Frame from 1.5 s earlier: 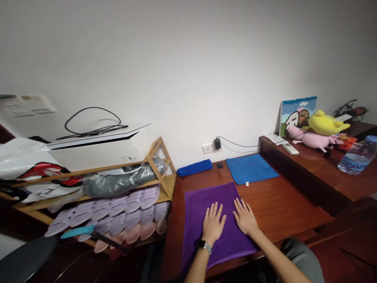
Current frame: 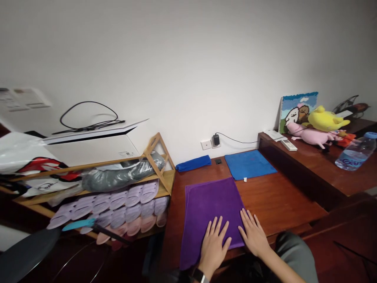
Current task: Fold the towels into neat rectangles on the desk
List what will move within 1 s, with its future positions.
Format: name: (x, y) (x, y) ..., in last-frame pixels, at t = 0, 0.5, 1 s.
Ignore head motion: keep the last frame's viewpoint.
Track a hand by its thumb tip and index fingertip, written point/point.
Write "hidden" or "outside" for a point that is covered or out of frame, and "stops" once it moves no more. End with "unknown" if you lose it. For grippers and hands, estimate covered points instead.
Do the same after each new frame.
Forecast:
left hand: (228, 238)/(229, 221) (203, 250)/(204, 233) (205, 207)/(203, 198)
right hand: (238, 226)/(239, 211) (240, 223)/(240, 209) (231, 201)/(232, 192)

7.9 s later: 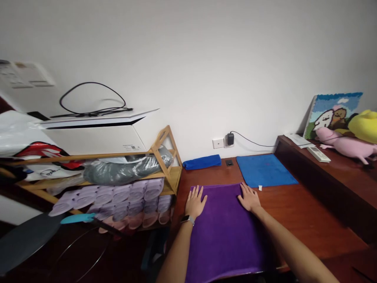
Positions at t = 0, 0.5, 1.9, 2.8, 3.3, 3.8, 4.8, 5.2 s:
purple towel: (224, 228) (224, 228) (224, 228) (224, 228) (223, 234) (264, 279) (264, 166) (265, 174)
left hand: (205, 196)/(201, 187) (216, 193)/(215, 184) (199, 201)/(197, 192) (197, 268)/(200, 245) unknown
right hand: (239, 194)/(240, 184) (238, 192)/(239, 183) (239, 191)/(239, 183) (255, 248)/(247, 234) (280, 276)/(268, 270) outside/(356, 250) (302, 175)/(295, 173) (297, 194)/(293, 187)

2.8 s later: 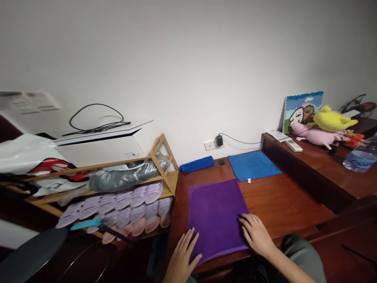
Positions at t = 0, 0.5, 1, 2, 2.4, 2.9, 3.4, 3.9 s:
purple towel: (217, 217) (216, 222) (239, 237) (251, 160) (252, 168) stops
royal blue towel: (197, 164) (197, 164) (197, 164) (197, 164) (197, 164) (197, 164) (197, 164) (194, 180)
right hand: (244, 229)/(238, 219) (263, 246)/(254, 243) (305, 210)/(294, 203) (281, 165)/(276, 164) (280, 181)/(277, 176) (215, 181)/(211, 179) (210, 169)/(207, 167) (205, 184)/(205, 185)

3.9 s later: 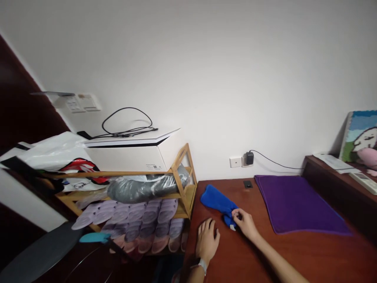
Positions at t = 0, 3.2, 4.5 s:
royal blue towel: (219, 204) outside outside
left hand: (215, 230)/(216, 220) outside/(184, 274) (208, 233)/(205, 219)
right hand: (232, 212)/(231, 212) outside/(360, 272) (256, 241)/(254, 224)

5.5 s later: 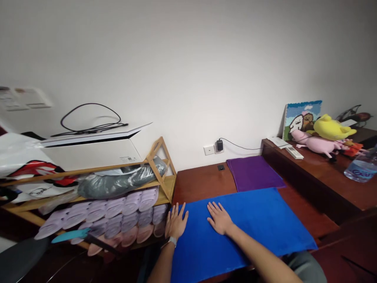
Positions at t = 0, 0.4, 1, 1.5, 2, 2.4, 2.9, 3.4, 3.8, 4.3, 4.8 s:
left hand: (186, 212)/(183, 203) (185, 212)/(183, 203) (186, 212)/(183, 202) (186, 212)/(183, 202) (186, 212)/(184, 203) (186, 212)/(183, 202) (187, 212)/(183, 202) (197, 242)/(198, 226) (195, 246)/(195, 229) (193, 232)/(194, 222) (189, 216)/(188, 205)
right hand: (209, 215)/(208, 203) (267, 197)/(268, 189) (225, 206)/(224, 194) (259, 199)/(259, 191) (249, 198)/(249, 188) (225, 208)/(224, 198) (272, 197)/(272, 190) (201, 242)/(201, 224) (262, 229)/(259, 215) (258, 214)/(257, 203) (233, 208)/(232, 197)

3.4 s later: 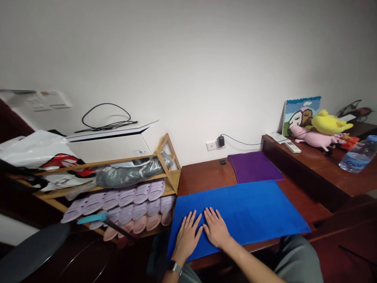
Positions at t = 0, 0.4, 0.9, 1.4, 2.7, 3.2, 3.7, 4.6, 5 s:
royal blue towel: (236, 215) (236, 215) (236, 215) (236, 215) (236, 215) (236, 215) (236, 215) (223, 217) (209, 226)
left hand: (201, 226)/(202, 213) (199, 229)/(199, 215) (197, 218)/(198, 209) (193, 204)/(192, 196) (193, 204)/(192, 195) (193, 203)/(192, 194) (268, 218)/(268, 213) (273, 215)/(273, 219) (183, 241)/(185, 250)
right hand: (205, 224)/(204, 211) (259, 215)/(258, 204) (256, 202)/(256, 193) (233, 197)/(233, 188) (248, 193)/(247, 185) (275, 185)/(273, 179) (275, 183)/(270, 179) unknown

